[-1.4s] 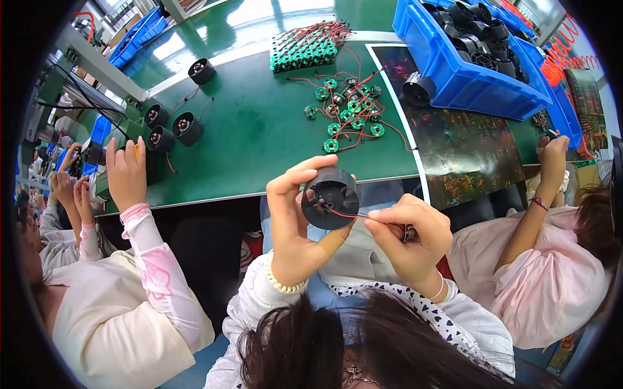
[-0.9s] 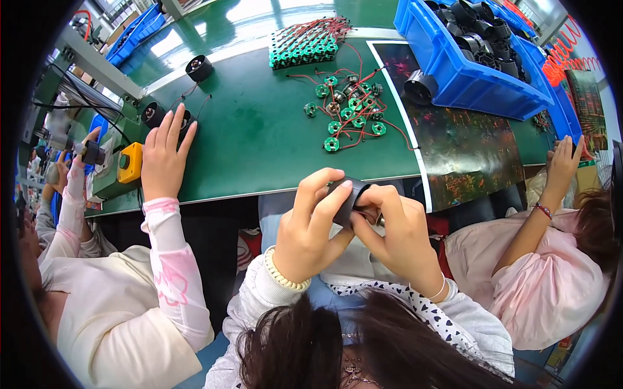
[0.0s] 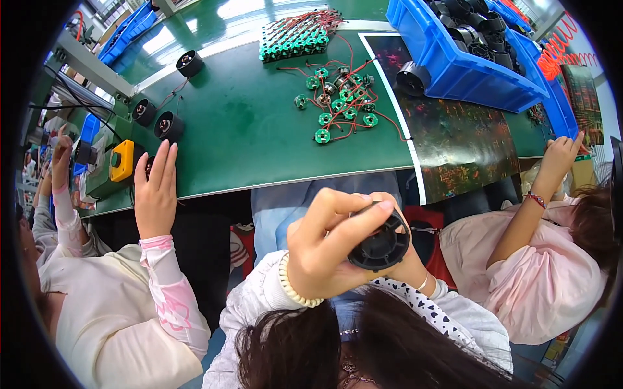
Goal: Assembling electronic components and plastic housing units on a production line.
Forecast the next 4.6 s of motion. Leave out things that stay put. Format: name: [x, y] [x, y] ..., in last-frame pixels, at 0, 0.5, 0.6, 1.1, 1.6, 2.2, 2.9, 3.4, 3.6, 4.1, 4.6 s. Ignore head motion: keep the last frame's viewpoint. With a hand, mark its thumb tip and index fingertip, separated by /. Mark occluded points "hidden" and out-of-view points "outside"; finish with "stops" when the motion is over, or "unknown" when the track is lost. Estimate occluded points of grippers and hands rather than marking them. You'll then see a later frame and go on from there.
black round plastic fan housing: [376, 236] [323, 174] [257, 163] [184, 133] stops
black round plastic fan housing: [413, 79] [413, 79] [407, 86] [370, 133] [312, 181] [307, 184] [309, 194] [311, 190] [312, 187] [308, 187] [307, 186]
small motor stator with red wire: [337, 185] [325, 175] [256, 160] [179, 130] stops
small motor stator with red wire: hidden hidden hidden hidden hidden [382, 192] [337, 179] [335, 177] [330, 178] [322, 184] [318, 183]
left hand: [394, 243]/[392, 200] [325, 188]/[319, 149] [278, 172]/[242, 130] [359, 186]/[314, 130] [338, 187]/[304, 148] [328, 194]/[299, 153] [326, 201]/[299, 168] [323, 201]/[302, 160] [320, 204]/[306, 159] [322, 202]/[296, 165] [320, 196]/[295, 166]
right hand: [362, 236]/[361, 216] [364, 169]/[354, 142] [391, 99]/[389, 69] [371, 156]/[363, 114] [368, 103]/[373, 96] [343, 195]/[343, 183] [350, 192]/[349, 183] [349, 183]/[349, 178] [349, 178]/[343, 168] [341, 184]/[337, 176] [338, 184]/[336, 175]

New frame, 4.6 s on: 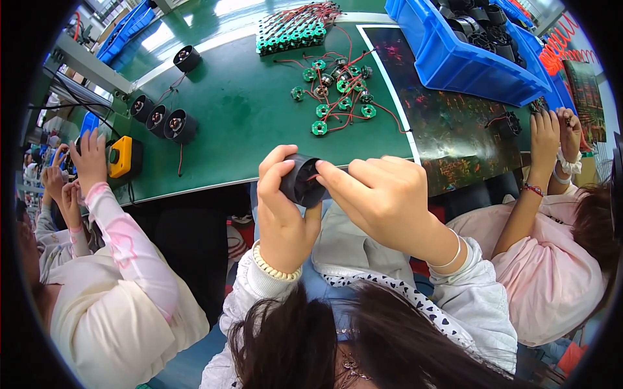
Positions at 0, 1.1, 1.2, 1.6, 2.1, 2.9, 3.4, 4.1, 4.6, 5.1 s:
black round plastic fan housing: [303, 180] [304, 173] [304, 175] [307, 178] [320, 181] [383, 214] [342, 169] [155, 108] stops
black fan housing with wired motor: [509, 124] [509, 124] [509, 124] [509, 124] [509, 124] [509, 124] [509, 124] [417, 159] [185, 111] [172, 106]
small motor stator with red wire: [314, 177] [314, 169] [317, 170] [329, 174] [344, 179] [351, 175] [355, 172] [152, 106] stops
left hand: [317, 190]/[290, 159] [311, 201]/[294, 154] [311, 201]/[294, 153] [316, 203]/[298, 157] [322, 209]/[316, 166] [389, 235]/[404, 198] [344, 188]/[356, 156] [389, 204]/[391, 171] [220, 116]/[202, 85] [439, 51]/[456, 20]
right hand: [334, 177]/[332, 168] [332, 175]/[338, 171] [324, 176]/[330, 172] [337, 182]/[336, 174] [343, 191]/[335, 175] [366, 220]/[357, 195] [369, 180]/[362, 161] [438, 153]/[409, 121] [354, 126]/[357, 106] [405, 96]/[413, 99]

